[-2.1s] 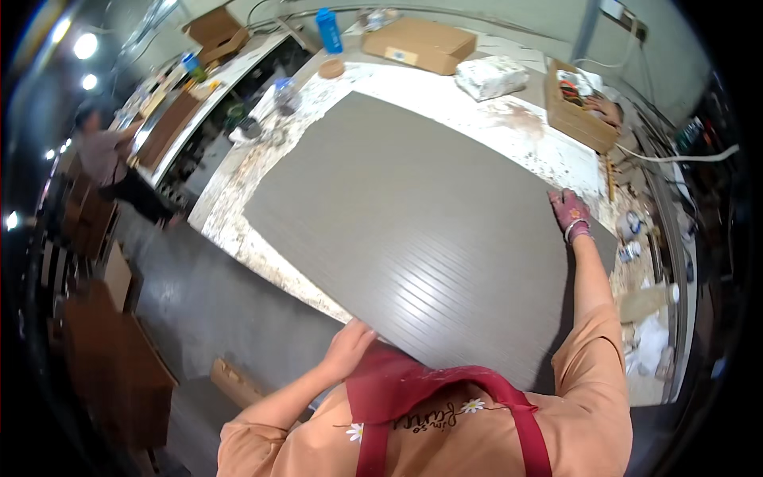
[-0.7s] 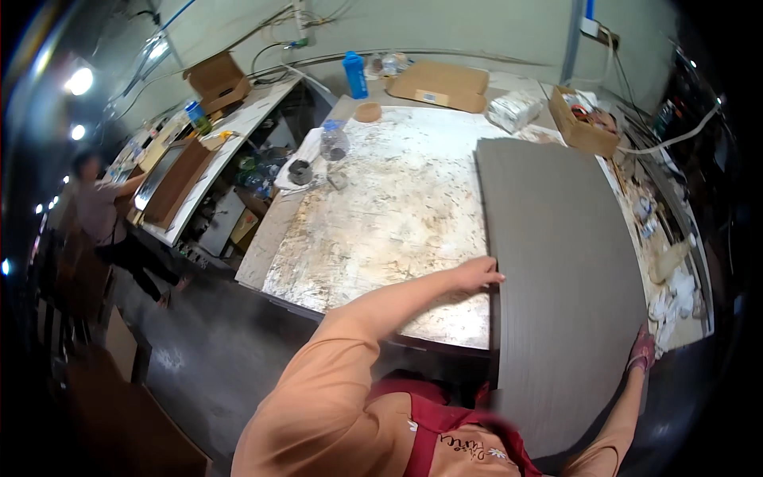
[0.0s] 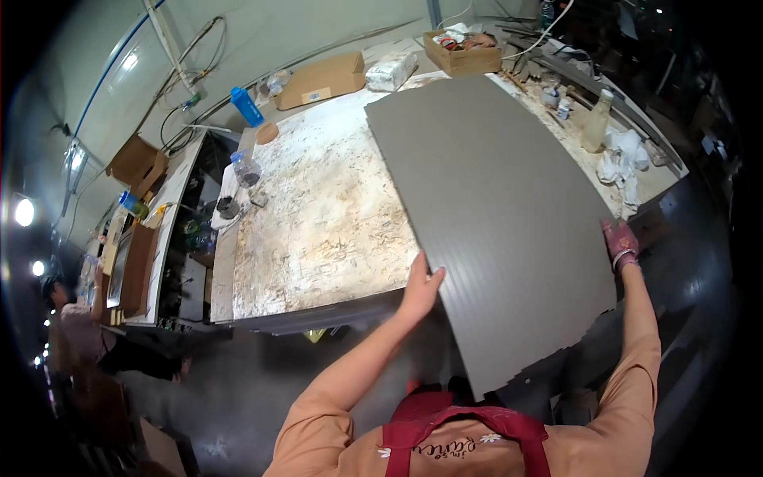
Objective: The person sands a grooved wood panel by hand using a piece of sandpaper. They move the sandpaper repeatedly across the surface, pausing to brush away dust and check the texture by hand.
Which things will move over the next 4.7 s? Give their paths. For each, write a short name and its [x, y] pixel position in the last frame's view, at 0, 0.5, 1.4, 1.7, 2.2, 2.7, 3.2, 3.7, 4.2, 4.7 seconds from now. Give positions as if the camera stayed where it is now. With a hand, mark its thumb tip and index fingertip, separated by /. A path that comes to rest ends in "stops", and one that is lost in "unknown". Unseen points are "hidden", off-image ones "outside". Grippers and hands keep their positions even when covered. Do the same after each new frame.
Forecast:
bunch of gray wooden slats: [501, 215] [402, 227] [387, 220] [397, 208] [433, 218] [447, 207] [446, 181] [446, 165] [445, 164] [433, 166]
left hand: [442, 270]/[423, 251] [289, 241]/[290, 232] [284, 205]/[275, 212] [320, 166]/[306, 178] [372, 158]/[355, 169] [430, 125]/[414, 129] [421, 108]/[409, 108] [438, 159]/[437, 137] [398, 241]/[391, 204] [397, 235]/[390, 203]
right hand: [605, 222]/[619, 225] [460, 364]/[482, 343] [460, 253]/[457, 278] [480, 237]/[470, 261] [513, 262]/[501, 279] [509, 250]/[501, 255] [479, 235]/[475, 240] [483, 201]/[476, 226] [468, 209]/[469, 227] [446, 199]/[437, 198]

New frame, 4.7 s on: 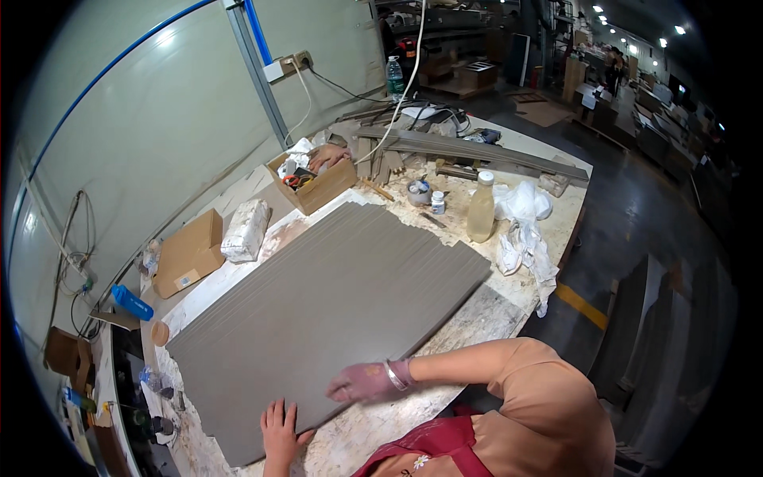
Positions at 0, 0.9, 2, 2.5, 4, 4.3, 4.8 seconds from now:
bunch of gray wooden slats: [328, 324] [328, 324] [342, 319] [327, 318] [305, 349] [314, 346] [315, 332]
left hand: [314, 432]/[292, 407] [209, 333]/[194, 321] [206, 318]/[199, 315] [203, 313]/[197, 311] [228, 360]/[220, 360] [226, 354]/[218, 352] [206, 384]/[204, 382]
right hand: [340, 402]/[332, 396] [326, 249]/[323, 226] [357, 392]/[338, 382] [339, 381]/[319, 368] [378, 229]/[379, 220] [401, 214]/[403, 200] [410, 224]/[416, 213]

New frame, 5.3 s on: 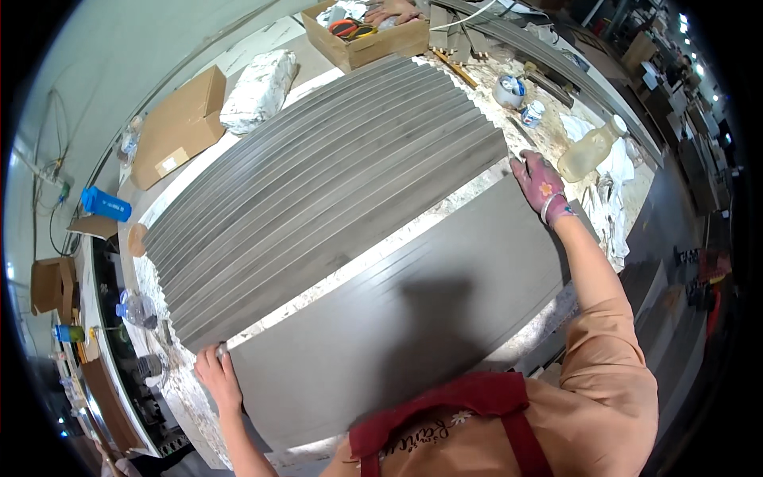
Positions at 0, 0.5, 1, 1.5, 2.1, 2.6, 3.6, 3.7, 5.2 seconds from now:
bunch of gray wooden slats: [364, 244] [367, 242] [323, 248] [356, 258] [348, 262] [330, 257] [338, 239] [336, 240] [356, 228]
left hand: [223, 356]/[215, 347] [194, 372]/[173, 364] [223, 403]/[218, 400] [213, 385]/[195, 381] [248, 428]/[245, 417] [199, 415]/[200, 402] [137, 263]/[146, 264] [136, 255]/[145, 258] [151, 252]/[153, 255]
right hand: [514, 164]/[523, 154] [542, 154]/[549, 139] [560, 180]/[558, 170] [553, 188]/[560, 170] [593, 218]/[586, 210] [578, 186]/[570, 183] [546, 163]/[552, 149] [551, 164]/[556, 150] [531, 170]/[543, 157]

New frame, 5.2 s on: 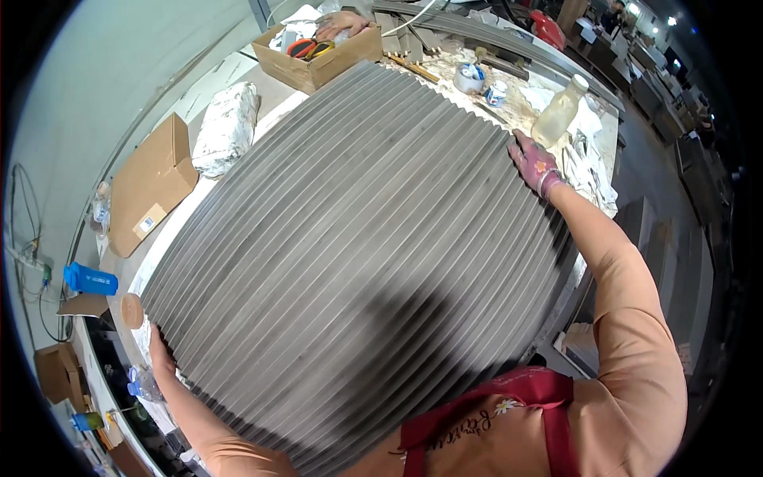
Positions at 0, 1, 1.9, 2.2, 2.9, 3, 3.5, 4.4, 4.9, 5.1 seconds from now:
bunch of gray wooden slats: [352, 250] [401, 282] [235, 398] stops
small gray sanding block: [185, 404] [185, 404] [185, 404] [185, 404] [185, 404] [185, 404] [195, 389] [182, 437] stops
thin metal putty blade: hidden hidden hidden hidden [192, 471] [181, 466] [184, 442] [178, 442] [178, 445] [187, 441]
left hand: [151, 322]/[152, 325] [425, 443]/[393, 422] [430, 423]/[388, 416] [350, 476]/outside outside [188, 472]/[185, 469] [185, 444]/[183, 444] [173, 447]/[177, 445] [183, 455]/[187, 456] [188, 452]/[191, 454]
right hand: [512, 148]/[518, 133] [565, 199]/[569, 181] [560, 182]/[553, 168] [558, 176]/[551, 166] [305, 381]/[283, 378] [242, 394]/[226, 390] [190, 383]/[183, 372] [179, 427]/[186, 431] stops

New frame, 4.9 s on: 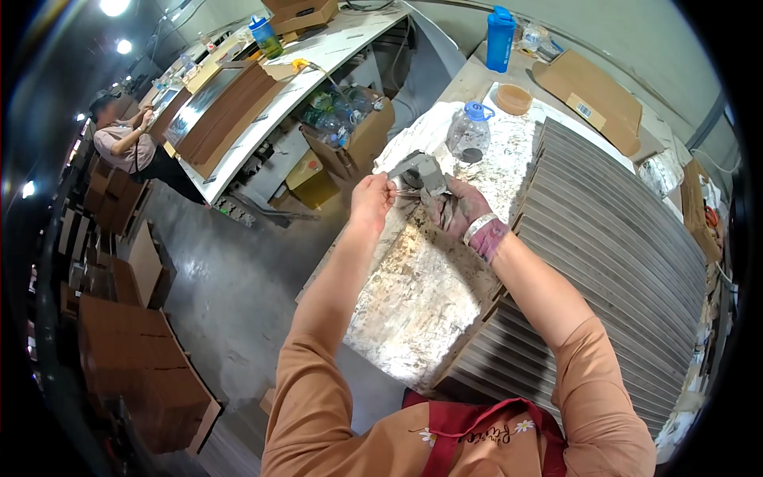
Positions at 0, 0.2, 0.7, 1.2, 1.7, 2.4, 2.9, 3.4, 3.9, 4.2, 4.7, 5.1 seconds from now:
small gray sanding block: [433, 178] [444, 179] [449, 185] [440, 174] [440, 177] [441, 179] [434, 181] [444, 178] [435, 150] [441, 160] [438, 171] [431, 173]
thin metal putty blade: [405, 167] [422, 181] [426, 168] [416, 170] [411, 175] [416, 180] [422, 187] [405, 168] [411, 170] [396, 161] [423, 178] [411, 175]
left hand: [387, 173]/[387, 178] [397, 180]/[398, 185] [419, 162]/[412, 167] [389, 173]/[390, 178] [389, 184]/[392, 190] [393, 191]/[395, 196] [401, 198]/[404, 205] [385, 173]/[387, 180] [396, 177]/[395, 183] [379, 171]/[383, 179] [402, 182]/[407, 191] [395, 176]/[399, 187]
right hand: [450, 175]/[433, 179] [460, 179]/[442, 182] [465, 184]/[450, 188] [452, 174]/[435, 175] [456, 177]/[439, 178] [453, 181]/[437, 183] [450, 183]/[438, 183] [448, 183]/[443, 178] [431, 149]/[432, 141] [454, 162]/[441, 163] [450, 171]/[435, 175] [449, 174]/[430, 177]

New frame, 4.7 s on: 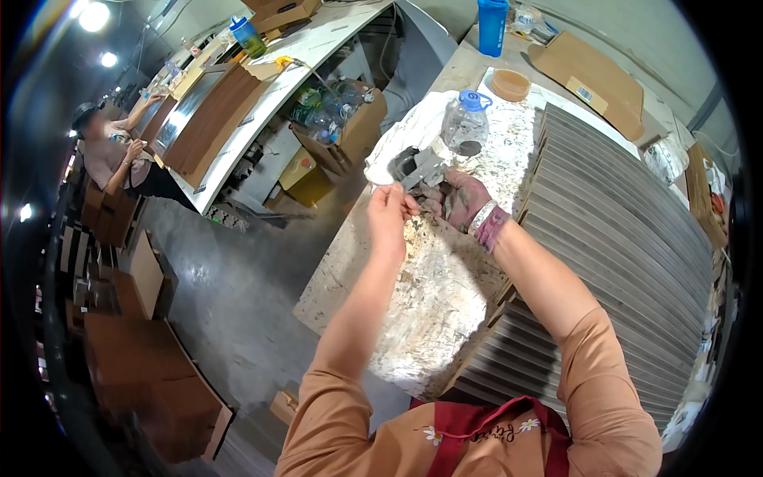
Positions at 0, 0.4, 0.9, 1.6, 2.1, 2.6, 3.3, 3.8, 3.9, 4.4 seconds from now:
small gray sanding block: [430, 168] [423, 171] [406, 139] [447, 146] [441, 163] [593, 241] [609, 378] [637, 358] [568, 373] [620, 372]
thin metal putty blade: [415, 176] [401, 174] [410, 174] [400, 161] hidden hidden hidden hidden hidden hidden
left hand: [392, 182]/[398, 192] [385, 177]/[389, 188] [400, 177]/[400, 182] [396, 149]/[387, 150] [403, 148]/[396, 150] [404, 157]/[397, 154] [476, 404]/[496, 365] [475, 403]/[489, 361] [475, 405]/[484, 360] [487, 416]/[505, 372]
right hand: [444, 167]/[428, 172] [443, 171]/[423, 175] [414, 152]/[416, 132] [458, 147]/[449, 146] [460, 178]/[447, 155] [610, 259]/[593, 242] [603, 395]/[621, 374] [625, 378]/[637, 366] [587, 383]/[601, 364] [637, 382]/[643, 368]

